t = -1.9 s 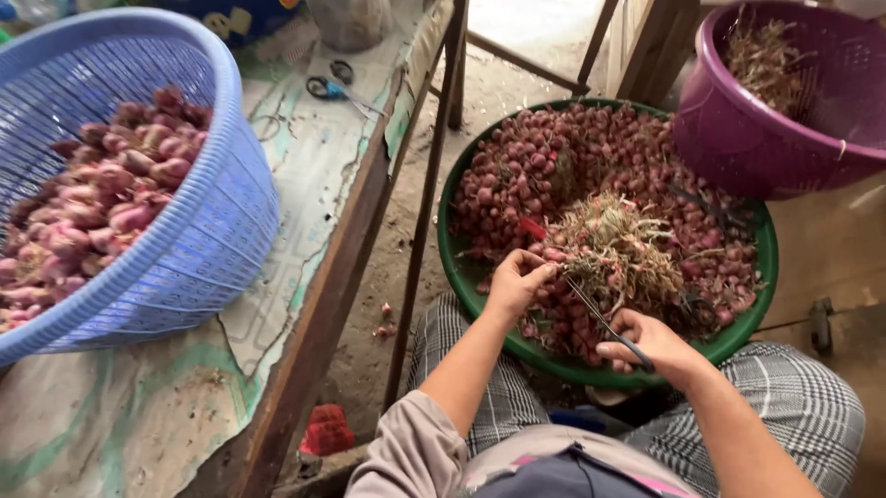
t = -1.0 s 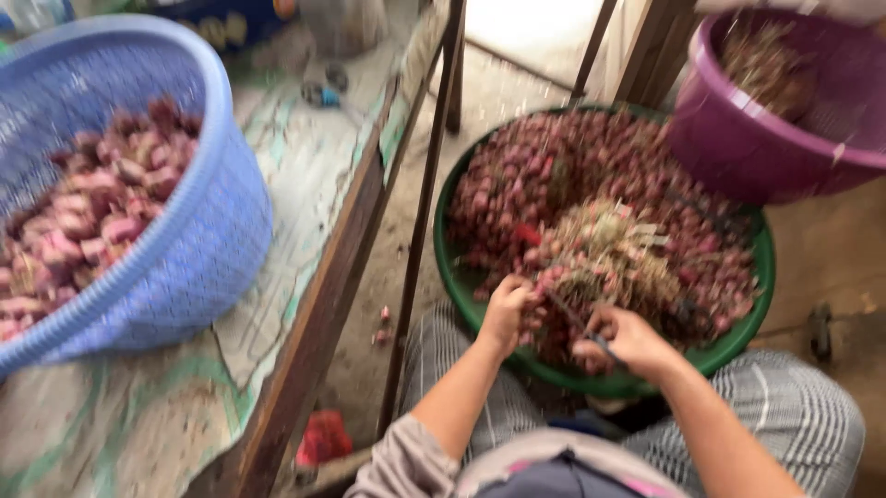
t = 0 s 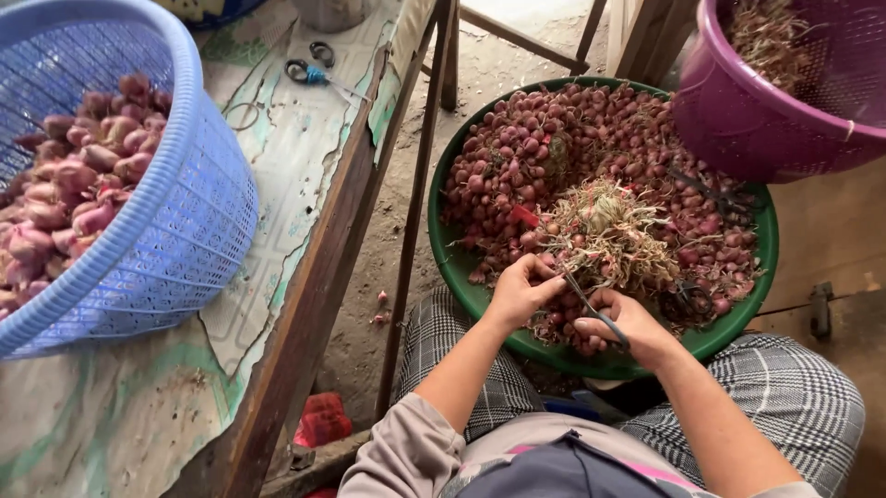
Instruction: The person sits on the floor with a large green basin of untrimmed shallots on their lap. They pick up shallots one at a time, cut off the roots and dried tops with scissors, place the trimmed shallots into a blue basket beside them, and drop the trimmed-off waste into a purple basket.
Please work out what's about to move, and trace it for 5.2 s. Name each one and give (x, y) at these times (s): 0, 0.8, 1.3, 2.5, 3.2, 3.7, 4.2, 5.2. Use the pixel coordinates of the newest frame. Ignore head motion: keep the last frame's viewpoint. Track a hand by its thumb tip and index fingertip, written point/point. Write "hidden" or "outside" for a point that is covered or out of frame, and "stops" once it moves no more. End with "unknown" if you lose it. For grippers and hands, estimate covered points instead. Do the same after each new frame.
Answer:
dark-handled metal scissors: (594, 311) (603, 329) (595, 327) (584, 321) (610, 330) (585, 331) (597, 320) (601, 326)
small red shallot: hidden hidden hidden hidden (546, 291) (529, 306) hidden hidden
left hand: (560, 278)/(547, 275) (544, 276)/(535, 267) (541, 284)/(535, 291) (546, 291)/(536, 286) (551, 303)/(545, 284) (553, 313)/(548, 312) (553, 299)/(545, 300) (556, 292)/(558, 295)
right hand: (575, 319)/(584, 312) (593, 348)/(603, 331) (585, 349)/(596, 329) (567, 331)/(581, 319) (602, 348)/(611, 333) (578, 351)/(591, 336) (584, 336)/(600, 321) (589, 340)/(593, 326)

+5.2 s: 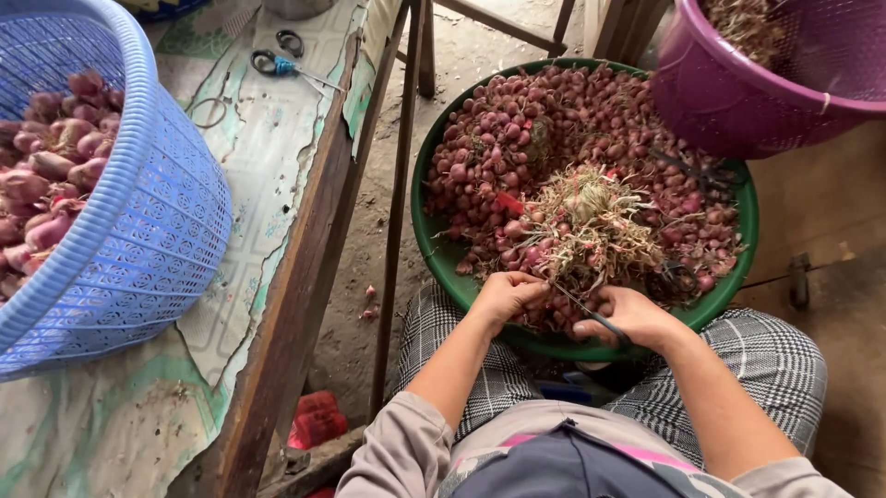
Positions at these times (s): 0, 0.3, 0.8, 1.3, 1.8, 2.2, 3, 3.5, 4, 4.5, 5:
dark-handled metal scissors: (591, 314) (587, 310) (578, 307) (569, 282) (445, 219) (619, 199) (644, 222) (587, 290) (573, 277) (592, 305) (573, 295)
left hand: (545, 283)/(547, 286) (543, 286)/(547, 288) (543, 287)/(547, 289) (530, 267)/(539, 265) (96, 85)/outside (483, 213)/(473, 191) (551, 245)/(544, 236) (546, 241)/(537, 237) (538, 246)/(536, 240) (535, 269)/(521, 251) (531, 275)/(524, 268)
right hand: (580, 330)/(582, 314) (574, 324)/(580, 314) (568, 325)/(573, 310) (548, 288)/(552, 263) (427, 231)/(428, 182) (592, 219)/(630, 177) (618, 231)/(650, 200) (583, 303)/(584, 306) (567, 287)/(570, 292) (584, 320)/(591, 316) (562, 308)/(573, 302)

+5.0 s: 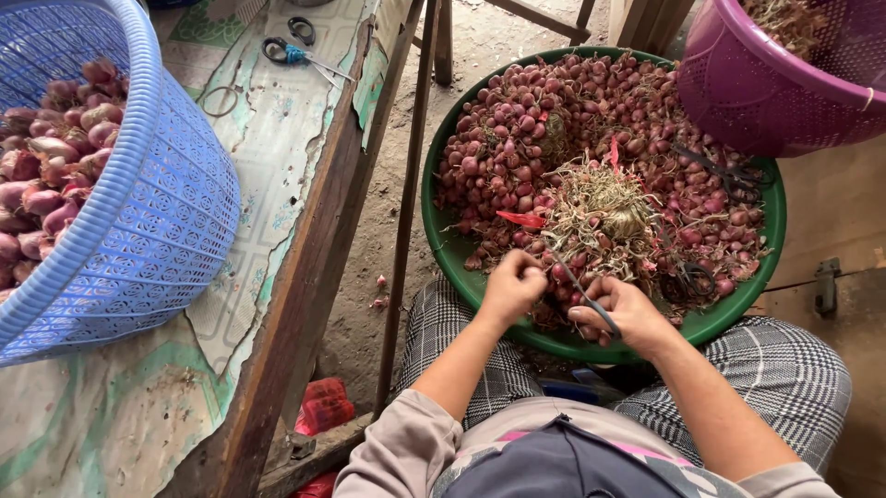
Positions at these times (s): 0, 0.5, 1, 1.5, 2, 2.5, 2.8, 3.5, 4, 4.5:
dark-handled metal scissors: (586, 297) (604, 317) (577, 313) (599, 303) (626, 319) (608, 304) (613, 307) (393, 209) (681, 262) (622, 298)
pink shallot: hidden hidden hidden hidden hidden (563, 275) (563, 282) (20, 71) hidden hidden
left hand: (543, 275)/(536, 268) (546, 281)/(536, 275) (539, 282)/(537, 280) (538, 273)/(535, 274) (570, 273)/(557, 261) (569, 283)/(566, 271) (565, 292)/(564, 282) (129, 83)/outside (582, 250)/(580, 247) (571, 234)/(564, 239)
right hand: (574, 311)/(585, 304) (598, 335)/(605, 326) (566, 335)/(577, 308) (583, 320)/(596, 303) (617, 334)/(626, 327) (589, 315)/(597, 306) (597, 322)/(600, 297) (372, 252)/(367, 188) (646, 269)/(664, 253) (613, 313)/(620, 310)

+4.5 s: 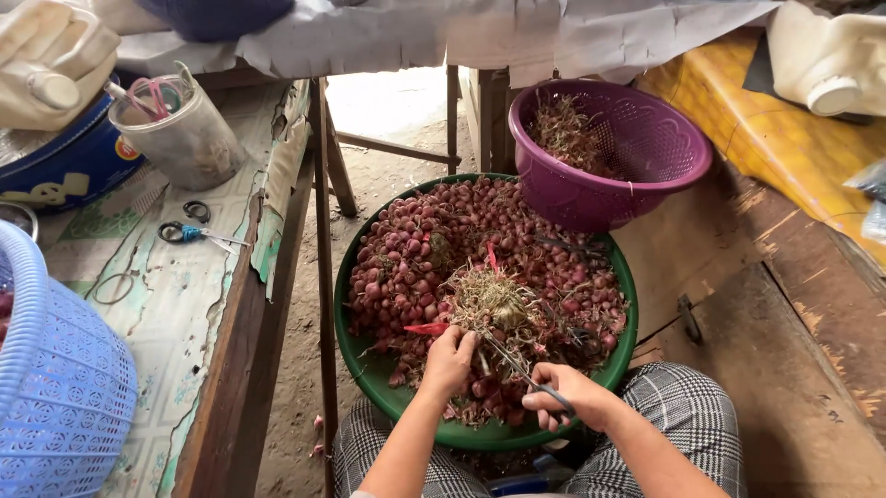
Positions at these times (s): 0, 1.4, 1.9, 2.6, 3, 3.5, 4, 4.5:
dark-handled metal scissors: (530, 380) (548, 390) (556, 363) (545, 364) (552, 368) (543, 376) (527, 371) (538, 377)
left hand: (474, 334)/(471, 339) (464, 345)/(473, 345) (496, 350)/(491, 324) (515, 346)/(494, 333) (505, 336)/(486, 339) (489, 341)/(479, 341) (488, 350)/(478, 348) (470, 343)/(471, 348)
right hand: (526, 398)/(533, 392) (532, 402)/(533, 389) (539, 373)/(544, 356) (534, 377)/(543, 364) (545, 383)/(554, 376) (538, 390)/(543, 382) (521, 386)/(526, 372) (531, 393)/(538, 369)

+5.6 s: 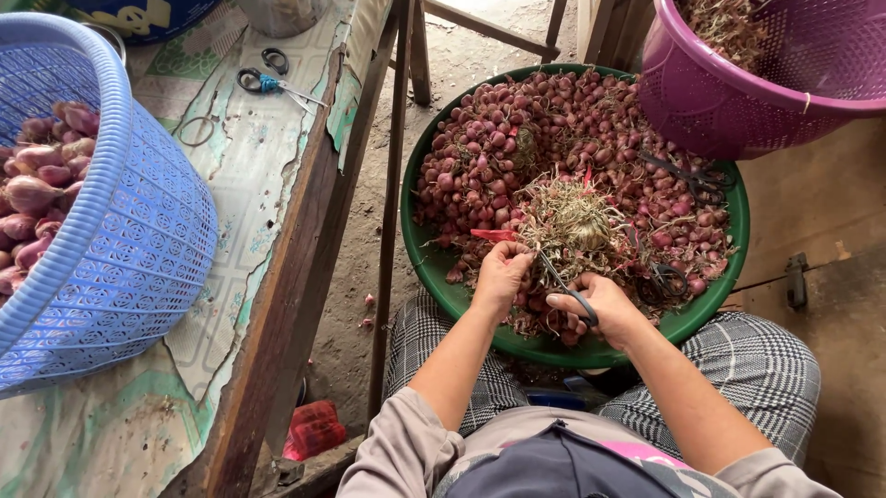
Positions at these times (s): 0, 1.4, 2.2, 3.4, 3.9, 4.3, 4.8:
dark-handled metal scissors: (569, 290) (649, 211) (581, 280) (572, 318) (602, 301) (603, 309) (577, 298)
left hand: (532, 250)/(527, 250) (546, 271)/(537, 249) (549, 252)/(542, 251) (540, 308)/(535, 304) (519, 267)/(514, 263) (533, 275)/(527, 256) (538, 288)/(531, 265)
right hand: (552, 300)/(567, 298) (611, 207)/(635, 191) (572, 291)/(578, 287) (565, 336)/(575, 321) (590, 320)/(601, 307) (594, 327)/(604, 314) (570, 313)/(581, 301)

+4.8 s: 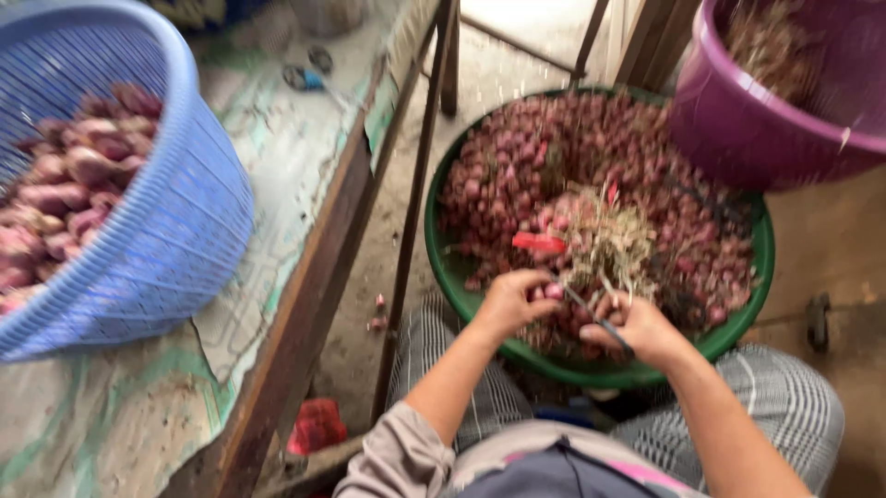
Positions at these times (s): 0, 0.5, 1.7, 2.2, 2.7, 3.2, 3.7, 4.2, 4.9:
dark-handled metal scissors: (594, 318) (604, 296) (639, 312) (601, 356) (601, 333) (631, 345) (620, 332) (636, 339) (612, 327)
pink shallot: hidden hidden hidden (537, 297) (550, 314) hidden hidden hidden hidden
left hand: (556, 304)/(550, 281) (557, 302)/(556, 277) (546, 300)/(539, 288) (540, 303)/(537, 301) (552, 315)/(554, 310) (564, 310)/(550, 293) (567, 311)/(557, 305) (577, 303)/(575, 301) (573, 303)/(580, 312)
right hand: (586, 332)/(598, 321) (583, 307)/(588, 288) (617, 326)/(626, 313) (585, 368)/(592, 348) (590, 348)/(605, 335) (619, 360)/(626, 346) (604, 344)/(616, 330) (627, 358)/(632, 342) (597, 341)/(606, 327)

